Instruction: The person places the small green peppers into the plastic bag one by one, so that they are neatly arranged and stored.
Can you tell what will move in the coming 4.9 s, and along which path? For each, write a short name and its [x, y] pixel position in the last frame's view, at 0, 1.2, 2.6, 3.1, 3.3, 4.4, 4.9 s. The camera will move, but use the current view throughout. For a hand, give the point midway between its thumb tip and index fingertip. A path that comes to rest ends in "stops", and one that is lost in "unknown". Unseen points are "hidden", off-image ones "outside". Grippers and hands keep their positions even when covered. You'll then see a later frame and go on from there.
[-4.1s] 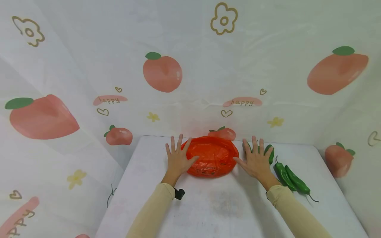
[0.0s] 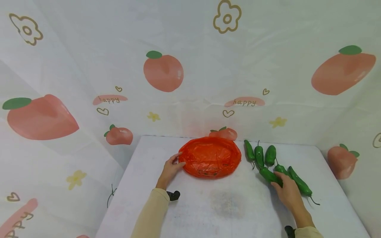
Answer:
small green pepper: [271, 177] [261, 159] [241, 149] [235, 147] [231, 147] [218, 145] [211, 146]
right hand: [274, 180] [264, 161] [243, 150] [236, 147] [234, 147] [219, 145] [213, 146]

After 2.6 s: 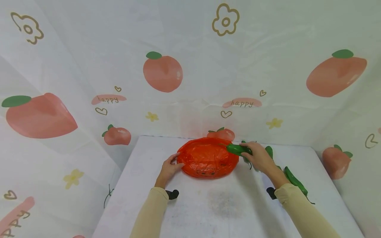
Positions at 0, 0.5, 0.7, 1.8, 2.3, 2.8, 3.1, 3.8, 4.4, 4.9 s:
small green pepper: [239, 149] [232, 147] [229, 148] [215, 145] [209, 147] [206, 150] [205, 151] [204, 150] [204, 149] [208, 150]
right hand: [240, 150] [233, 148] [231, 147] [217, 145] [211, 147] [207, 150] [207, 150] [206, 150] [205, 146] [212, 146]

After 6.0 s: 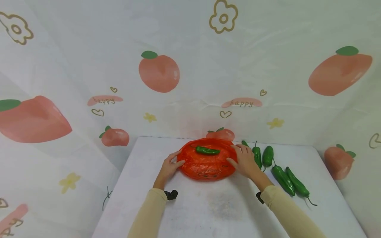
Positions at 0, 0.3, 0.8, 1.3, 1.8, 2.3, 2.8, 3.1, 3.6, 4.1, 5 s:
plump green pepper: [257, 157] [257, 157] [257, 157] [257, 157] [257, 157] [257, 157] [257, 157] [257, 157] [261, 155] [260, 151] [252, 147]
right hand: [229, 154] [235, 154] [247, 156] [252, 158] [257, 159] [258, 161] [258, 162] [260, 163] [264, 161] [266, 157] [257, 149]

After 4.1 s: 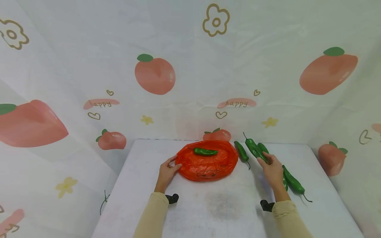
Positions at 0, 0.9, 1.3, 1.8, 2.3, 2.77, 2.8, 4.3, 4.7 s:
plump green pepper: [255, 149] [247, 145] [241, 144] [228, 144] [217, 145] [211, 146] [211, 146] [203, 157] [203, 157]
right hand: [261, 155] [253, 148] [247, 146] [234, 147] [222, 147] [217, 146] [216, 146] [209, 155] [210, 156]

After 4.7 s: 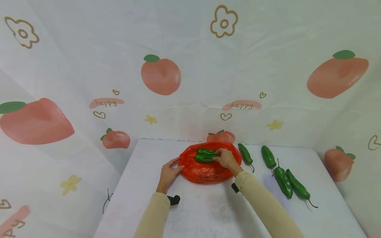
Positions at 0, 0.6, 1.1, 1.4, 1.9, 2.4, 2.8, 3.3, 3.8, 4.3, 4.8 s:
right hand: [213, 157] [215, 156] [213, 152] [211, 154] [210, 152] [215, 153] [222, 154] [231, 153] [237, 154] [243, 155] [246, 156]

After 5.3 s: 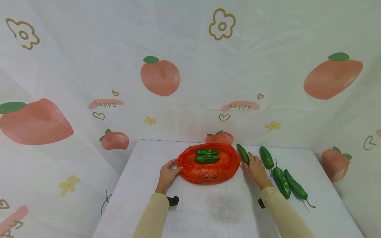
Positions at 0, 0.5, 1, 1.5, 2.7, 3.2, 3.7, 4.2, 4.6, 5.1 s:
slender green pepper: [243, 154] [244, 154] [245, 154] [246, 152] [244, 149] [238, 148] [229, 150] [222, 151] [214, 156] [208, 159]
right hand: [246, 159] [245, 159] [250, 159] [251, 157] [251, 154] [246, 153] [237, 153] [230, 154] [222, 157] [216, 159]

